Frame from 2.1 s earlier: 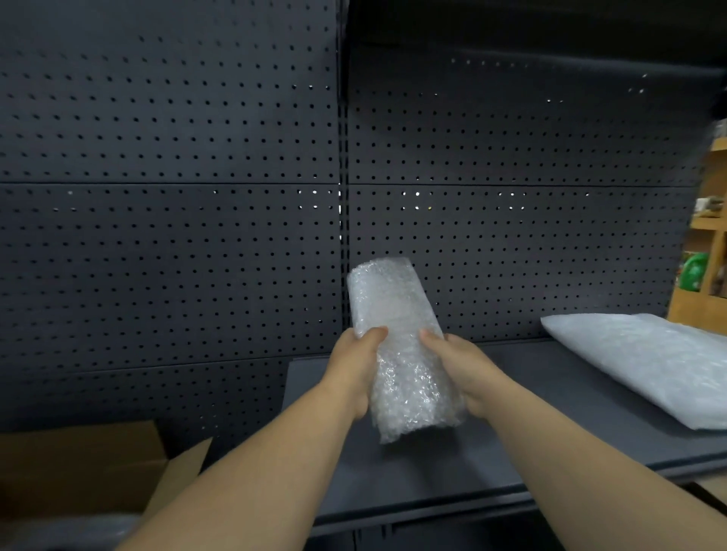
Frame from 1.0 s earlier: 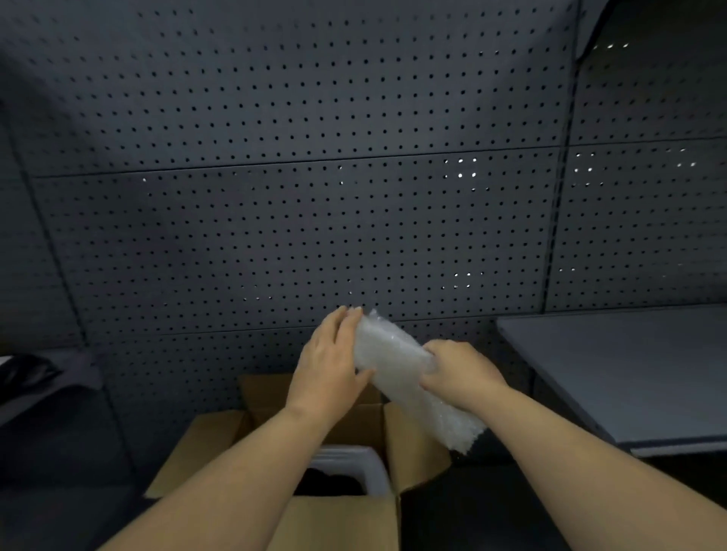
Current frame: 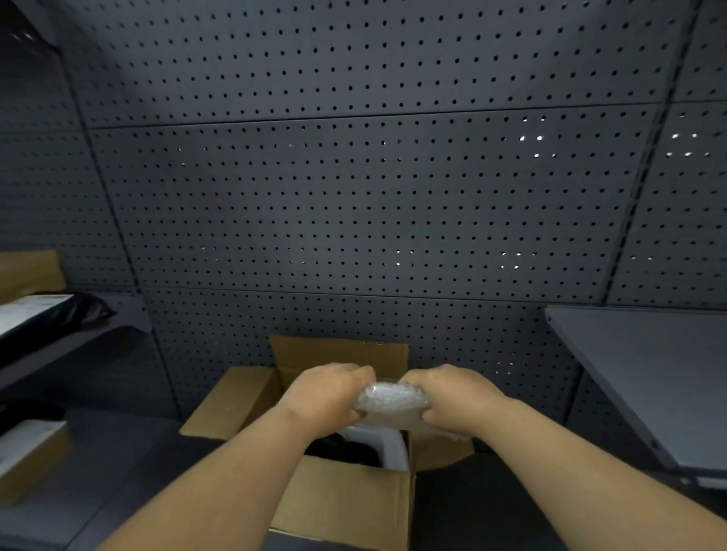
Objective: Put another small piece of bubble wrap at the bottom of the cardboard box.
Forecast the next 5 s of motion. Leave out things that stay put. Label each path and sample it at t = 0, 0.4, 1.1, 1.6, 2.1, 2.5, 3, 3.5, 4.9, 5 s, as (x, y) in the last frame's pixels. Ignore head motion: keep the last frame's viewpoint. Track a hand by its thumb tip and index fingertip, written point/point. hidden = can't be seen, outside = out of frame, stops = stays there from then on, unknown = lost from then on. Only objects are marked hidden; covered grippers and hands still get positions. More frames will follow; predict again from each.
small clear bubble wrap: (392, 403) (351, 401) (312, 404) (317, 413) (317, 451) (319, 457) (322, 459) stops
left hand: (367, 401)/(369, 384) (319, 402)/(336, 377) (279, 394)/(298, 387) (277, 401)/(302, 395) (282, 444)/(293, 448) (288, 453)/(290, 460) (293, 455)/(302, 449) (295, 455)/(301, 452) (294, 462)/(296, 451) (295, 462)/(295, 452)
right hand: (422, 407)/(395, 387) (382, 402)/(360, 375) (346, 404)/(327, 387) (346, 411)/(334, 392) (348, 449)/(337, 440) (347, 463)/(341, 460) (357, 465)/(346, 468) (353, 475)/(355, 462) (350, 473)/(352, 472) (350, 470)/(349, 471)

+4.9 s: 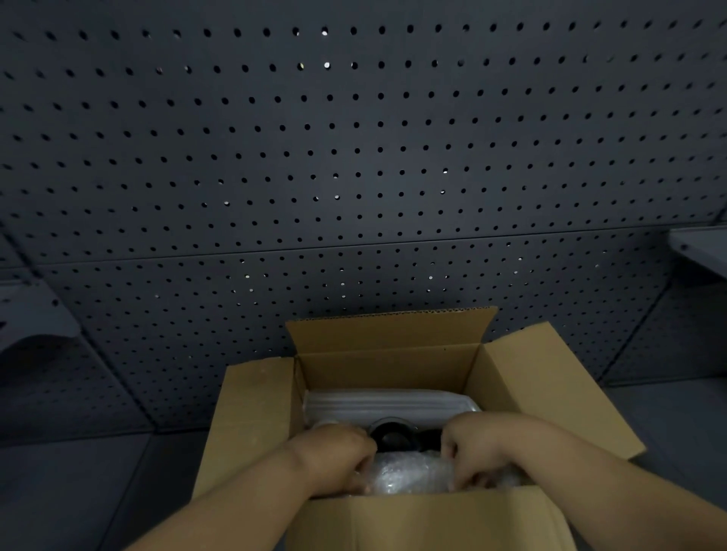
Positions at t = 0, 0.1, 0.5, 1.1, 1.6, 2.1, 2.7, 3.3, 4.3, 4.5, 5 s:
left hand: (368, 478)/(361, 459) (370, 478)/(360, 461) (370, 475)/(371, 443) (374, 478)/(376, 463) (363, 485)/(371, 469) (360, 478)/(362, 462) (359, 483)/(366, 393) (364, 480)/(367, 388) (392, 479)/(382, 387) (392, 485)/(384, 388) (391, 480)/(379, 395)
right hand: (452, 478)/(450, 474) (453, 476)/(448, 475) (447, 460)/(439, 449) (446, 474)/(428, 461) (452, 497)/(431, 467) (450, 470)/(434, 469) (441, 482)/(422, 375) (445, 476)/(420, 383) (424, 483)/(404, 384) (424, 492)/(402, 385) (420, 478)/(409, 383)

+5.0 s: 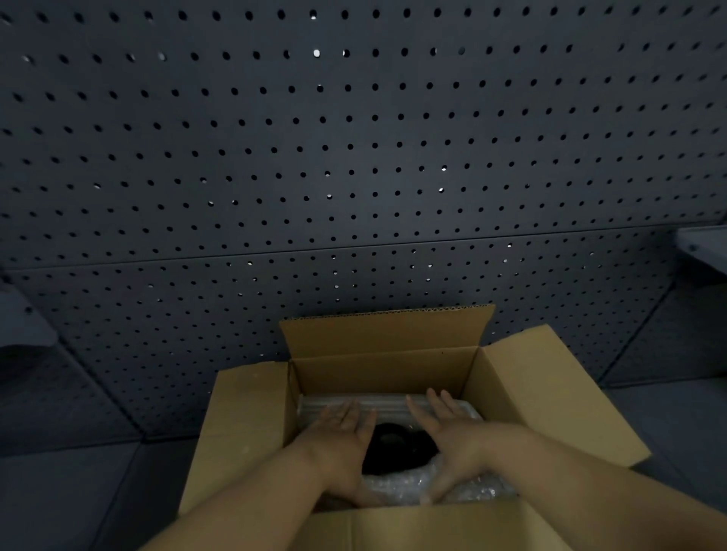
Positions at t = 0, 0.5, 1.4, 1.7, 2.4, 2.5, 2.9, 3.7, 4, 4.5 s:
left hand: (388, 493)/(376, 402) (385, 495)/(369, 393) (373, 495)/(372, 394) (381, 490)/(361, 391) (378, 497)/(359, 391) (378, 493)/(357, 386) (362, 492)/(356, 385) (384, 489)/(354, 383) stops
right hand: (419, 491)/(406, 390) (427, 495)/(417, 387) (424, 499)/(414, 393) (422, 478)/(422, 383) (422, 498)/(425, 386) (423, 493)/(424, 384) (451, 482)/(430, 380) (414, 488)/(424, 382) stops

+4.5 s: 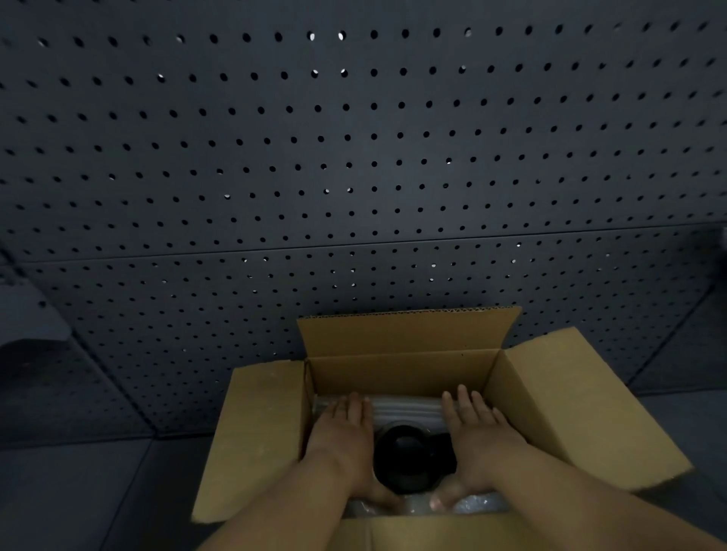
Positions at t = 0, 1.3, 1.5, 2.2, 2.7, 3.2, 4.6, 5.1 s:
small clear bubble wrap: (418, 504) (424, 499) (421, 505) (421, 507) (424, 499) (424, 494) outside hidden
left hand: (402, 502)/(371, 386) (384, 499)/(368, 386) (385, 503)/(368, 389) (386, 503)/(366, 390) (368, 496)/(367, 387) (377, 485)/(370, 382) (476, 329)/(433, 352) outside
right hand: (432, 502)/(442, 388) (453, 500)/(437, 385) (451, 502)/(437, 387) (455, 504)/(438, 388) (470, 492)/(437, 383) (454, 482)/(436, 380) (548, 352)/(558, 350) outside

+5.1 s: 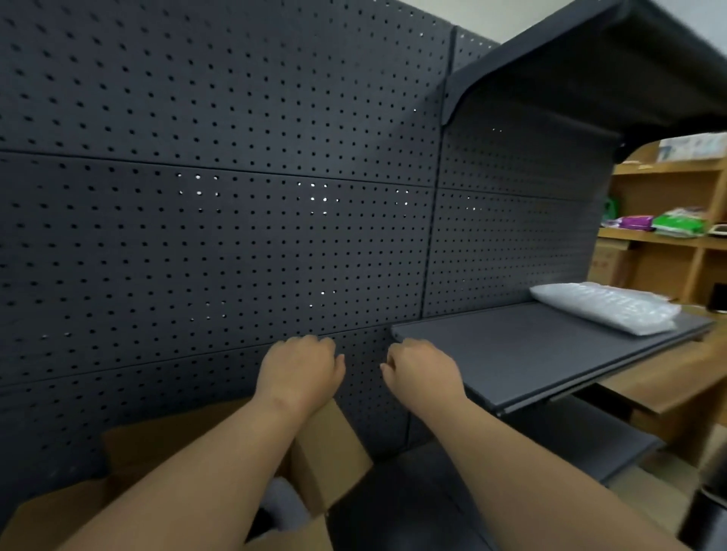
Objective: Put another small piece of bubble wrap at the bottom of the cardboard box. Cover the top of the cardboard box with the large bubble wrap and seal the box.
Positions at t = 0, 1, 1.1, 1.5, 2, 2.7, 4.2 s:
large white bubble wrap: (608, 307) (608, 307) (608, 307) (608, 307) (608, 307) (592, 300) (365, 345)
left hand: (343, 343)/(326, 353) (506, 305)/(483, 310) (510, 303)/(487, 308) (533, 301)/(512, 305) (545, 298)/(526, 302) (524, 297)/(510, 302) (268, 424)/(298, 392)
right hand: (383, 354)/(393, 356) (555, 315)/(559, 311) (562, 314)/(566, 310) (600, 307)/(601, 303) (610, 314)/(611, 308) (624, 310)/(613, 304) (446, 365)/(407, 331)

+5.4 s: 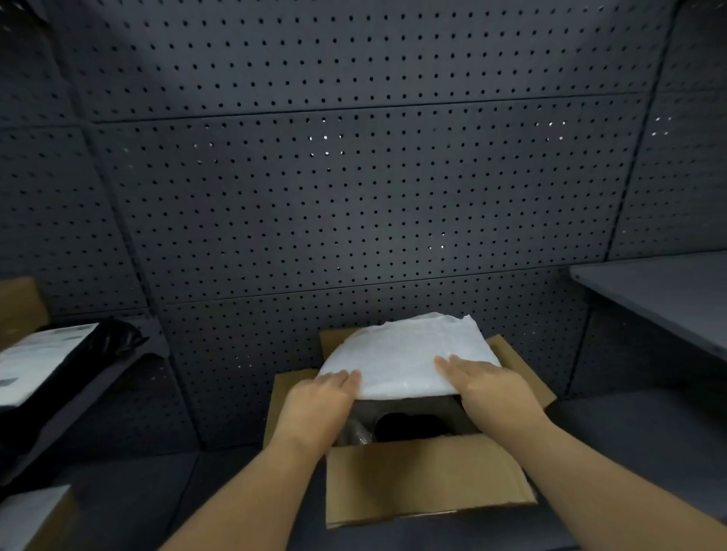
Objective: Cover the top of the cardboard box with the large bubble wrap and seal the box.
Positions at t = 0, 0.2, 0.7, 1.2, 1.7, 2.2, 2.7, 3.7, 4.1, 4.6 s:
large white bubble wrap: (407, 357) (398, 375) (406, 395) (408, 401) (407, 405) (405, 404) (418, 388) stops
left hand: (342, 432)/(351, 377) (329, 468)/(346, 413) (385, 404)/(372, 399) (387, 443)/(394, 391) (384, 448)/(393, 393) (372, 450)/(389, 392) (357, 376)/(350, 370) (399, 353)/(400, 324) (395, 348)/(393, 318) (342, 366)/(336, 337)
right hand: (489, 439)/(453, 385) (456, 408)/(429, 368) (438, 414)/(435, 385) (445, 434)/(411, 384) (444, 434)/(409, 383) (442, 432)/(410, 380) (501, 345)/(500, 327) (478, 346)/(474, 352) (449, 348)/(442, 351) (436, 399)/(425, 375)

